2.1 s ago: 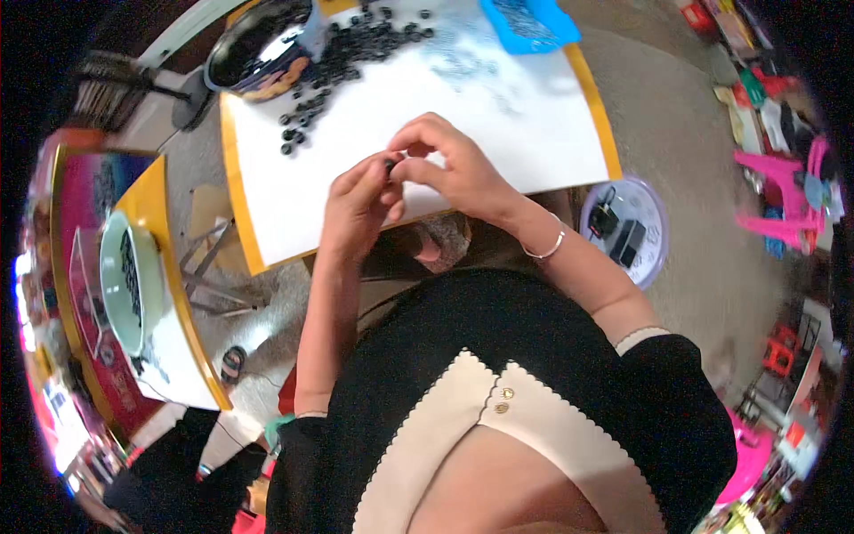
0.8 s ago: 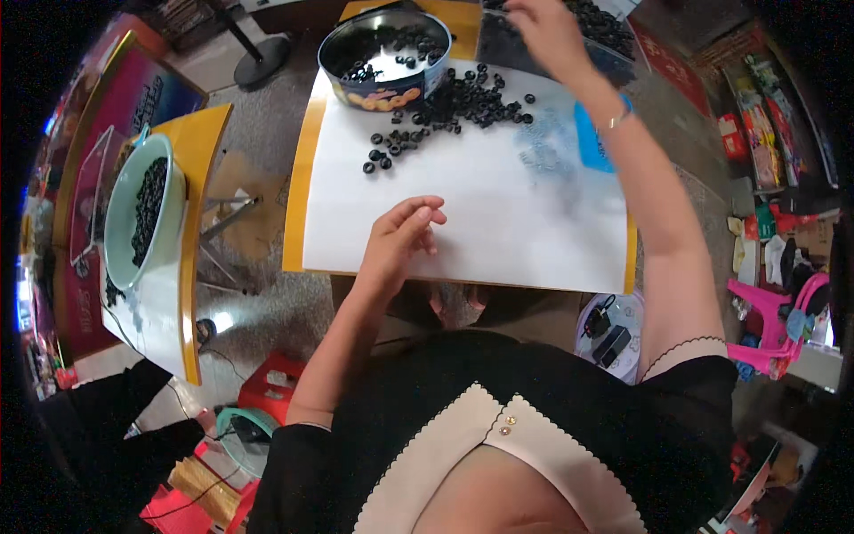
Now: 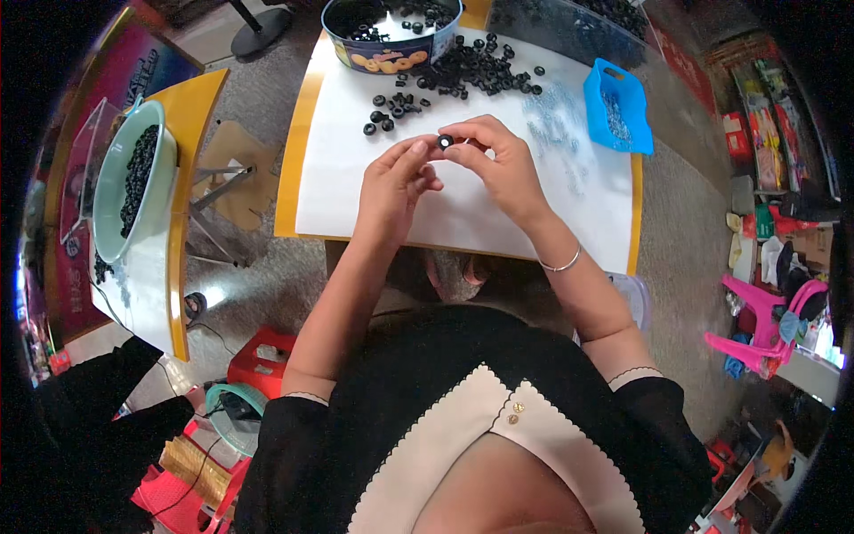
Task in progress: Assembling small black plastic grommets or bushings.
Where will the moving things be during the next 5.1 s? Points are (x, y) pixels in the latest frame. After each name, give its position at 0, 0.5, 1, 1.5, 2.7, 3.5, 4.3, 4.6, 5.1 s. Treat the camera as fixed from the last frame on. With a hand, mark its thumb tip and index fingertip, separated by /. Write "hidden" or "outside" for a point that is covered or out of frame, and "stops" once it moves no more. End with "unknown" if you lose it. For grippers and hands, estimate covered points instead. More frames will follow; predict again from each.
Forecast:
black plastic grommet: (444, 142) (466, 179) (470, 189) (480, 195) (450, 180) (520, 201) (502, 193) (501, 190) (449, 172)
tiny metal spring: hidden hidden hidden hidden (580, 193) (525, 201) (504, 196) hidden hidden
left hand: (423, 142)/(436, 141) (451, 171)/(469, 166) (451, 181)/(472, 184) (462, 187)/(474, 182) (434, 178)/(446, 174) (506, 196)/(515, 191) (491, 191)/(503, 184) (489, 186)/(502, 180) (436, 170)/(456, 165)
right hand: (452, 153)/(446, 135) (476, 190)/(469, 167) (482, 206)/(483, 182) (486, 207)/(488, 187) (583, 201)/(585, 192) (533, 208)/(536, 205) (508, 202)/(518, 201) (513, 207)/(518, 199) (482, 133)/(481, 127)

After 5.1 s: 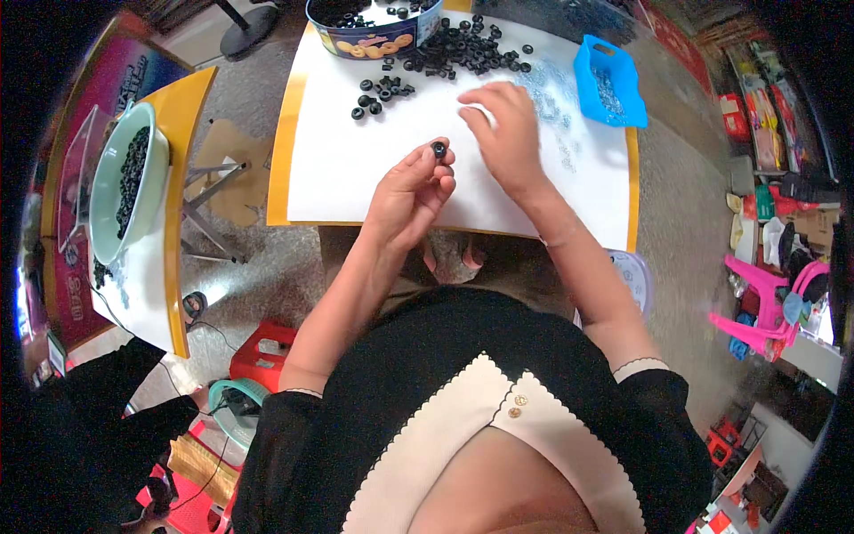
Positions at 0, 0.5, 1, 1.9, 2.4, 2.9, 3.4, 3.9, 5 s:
black plastic grommet: (438, 150) (417, 146) (462, 141) (479, 156) (481, 166) (482, 175) (492, 181) (487, 181) hidden
small black plastic insert: hidden (419, 87) (486, 144) (490, 163) hidden hidden hidden hidden hidden
left hand: (425, 149)/(446, 143) (403, 146)/(422, 140) (449, 139)/(469, 133) (477, 160)/(482, 145) (480, 170)/(486, 165) (483, 170)/(494, 177) (488, 173)/(497, 176) (479, 174)/(489, 168) (488, 192)/(489, 192)
right hand: (471, 110)/(470, 104) (423, 94)/(416, 86) (492, 152)/(491, 133) (503, 172)/(502, 159) (486, 184)/(489, 171) (483, 199)/(482, 166) (492, 196)/(490, 170) (498, 190)/(495, 175) (487, 204)/(492, 192)

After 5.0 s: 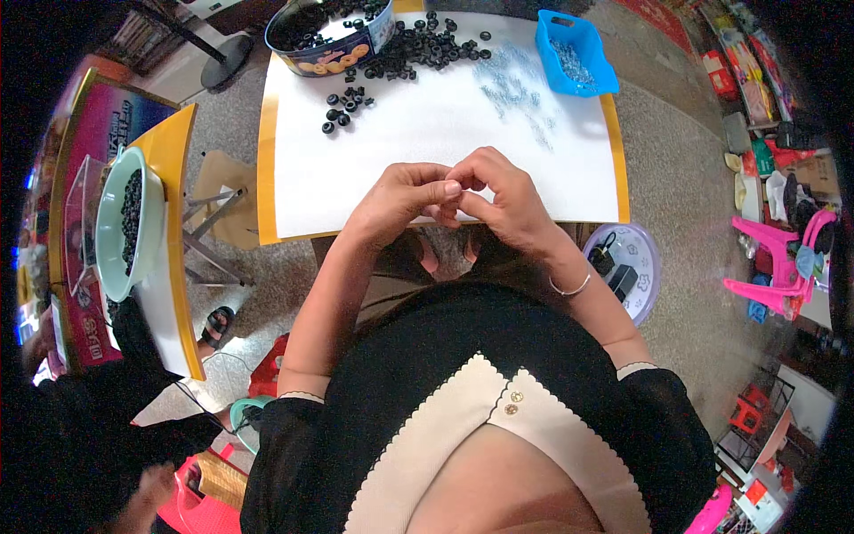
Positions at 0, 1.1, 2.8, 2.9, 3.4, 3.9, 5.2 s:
black plastic grommet: hidden (446, 164) (443, 161) (444, 160) (441, 160) hidden outside
left hand: (458, 182)/(463, 182) (439, 154)/(460, 156) (440, 166)/(446, 152) (441, 167)/(446, 152) (441, 165)/(443, 150) (426, 153)/(451, 158) (409, 147)/(430, 145)
right hand: (458, 194)/(461, 182) (462, 173)/(451, 153) (469, 163)/(465, 152) (469, 166)/(466, 154) (461, 172)/(460, 157) (447, 168)/(456, 163) outside

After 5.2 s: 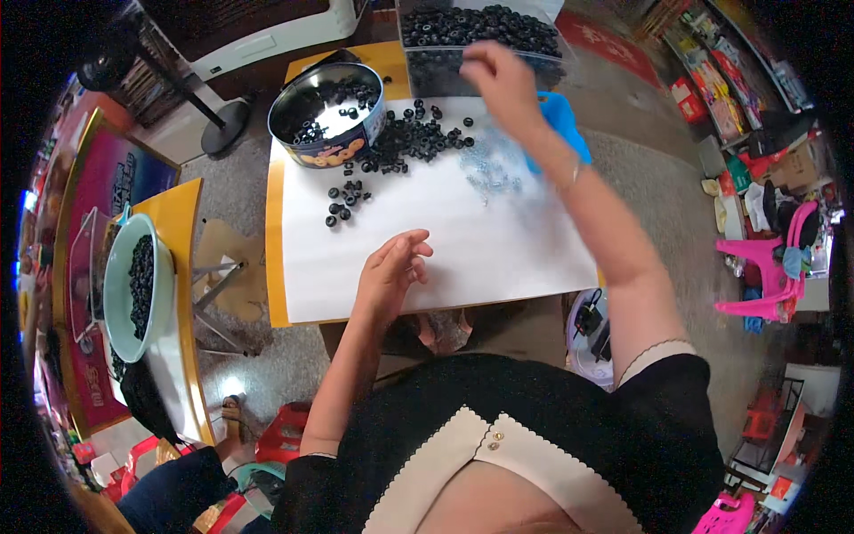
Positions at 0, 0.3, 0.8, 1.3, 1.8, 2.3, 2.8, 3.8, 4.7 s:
black plastic grommet: (344, 215) (344, 215) (344, 215) (362, 211) (399, 242) (410, 244) (446, 246) (396, 244) (375, 239)
tiny metal spring: hidden hidden hidden hidden hidden (487, 201) (449, 241) hidden hidden
left hand: (407, 240)/(425, 234) (406, 233)/(423, 231) (404, 242)/(421, 236) (367, 244)/(378, 234) (390, 240)/(401, 232) (402, 244)/(410, 235) (437, 246)/(444, 235) (388, 237)/(399, 227) (366, 241)/(377, 229)
right hand: (469, 66)/(468, 53) (487, 0)/outside (360, 201)/(355, 194) (371, 219)/(370, 207) (503, 203)/(505, 197) (489, 205)/(492, 200) (459, 245)/(449, 235) (410, 261)/(398, 230) (402, 200)/(393, 194)

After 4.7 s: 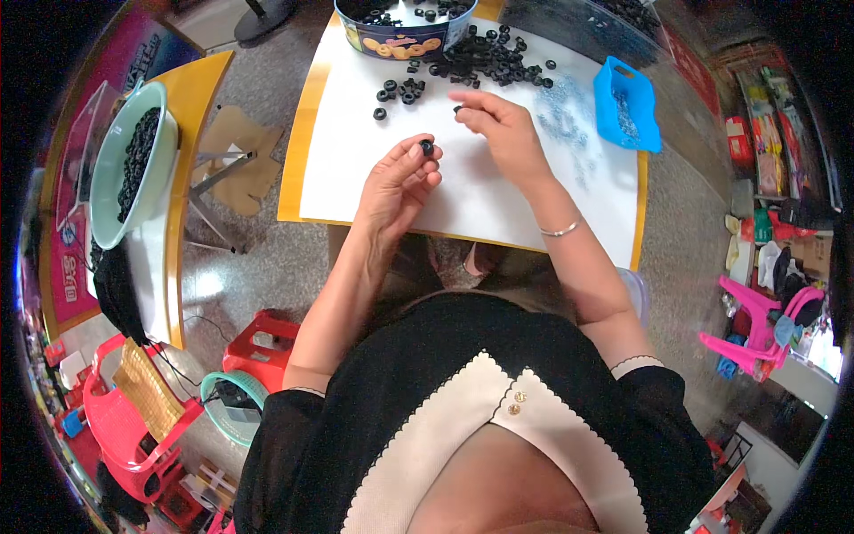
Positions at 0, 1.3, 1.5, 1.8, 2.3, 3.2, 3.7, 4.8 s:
black plastic grommet: (427, 147) (472, 180) (473, 184) (475, 189) (476, 180) outside hidden hidden
black plastic grommet: (408, 97) (408, 97) (408, 97) (408, 97) (408, 97) (408, 97) (408, 93) (495, 172)
small black plastic insert: (459, 109) (476, 182) hidden hidden hidden hidden hidden hidden
left hand: (416, 147)/(429, 138) (458, 171)/(468, 168) (459, 172)/(466, 165) (466, 179)/(474, 171) (466, 178)/(477, 174) (435, 155)/(448, 150) (391, 113)/(380, 92) (484, 176)/(485, 162)
right hand: (465, 116)/(456, 107) (493, 187)/(484, 170) (487, 192)/(479, 177) (482, 190)/(478, 179) (482, 192)/(471, 173) outside (417, 98)/(411, 88) (500, 179)/(493, 177)

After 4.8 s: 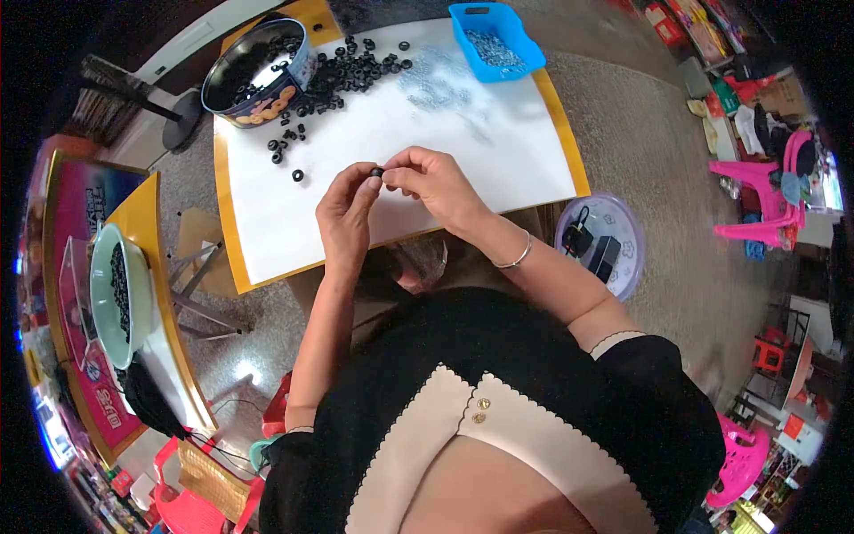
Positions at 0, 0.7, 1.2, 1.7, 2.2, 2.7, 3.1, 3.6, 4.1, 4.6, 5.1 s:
black plastic grommet: (376, 174) (401, 174) (390, 183) (346, 196) (309, 199) (328, 180) (335, 188) (335, 189) (355, 202) (354, 186) (364, 21)
small black plastic insert: hidden hidden hidden hidden (307, 136) (348, 170) (351, 179) (347, 184) hidden hidden hidden
tiny metal spring: hidden (453, 146) (398, 176) hidden hidden hidden hidden hidden hidden hidden hidden
left hand: (375, 181)/(373, 168) (392, 176)/(395, 165) (391, 179)/(396, 170) (344, 195)/(354, 182) (307, 199)/(318, 184) (327, 182)/(334, 167) (337, 186)/(342, 171) (340, 186)/(343, 171) (352, 197)/(374, 192) (351, 181)/(366, 175) (337, 181)/(357, 168)
right hand: (389, 177)/(385, 177) (459, 150)/(457, 148) (410, 177)/(409, 171) (353, 151)/(355, 149) (311, 139)/(310, 131) (360, 172)/(350, 163) (365, 178)/(357, 168) (361, 184)/(353, 175) (367, 210)/(364, 193) (367, 195)/(352, 176) (374, 27)/(371, 14)

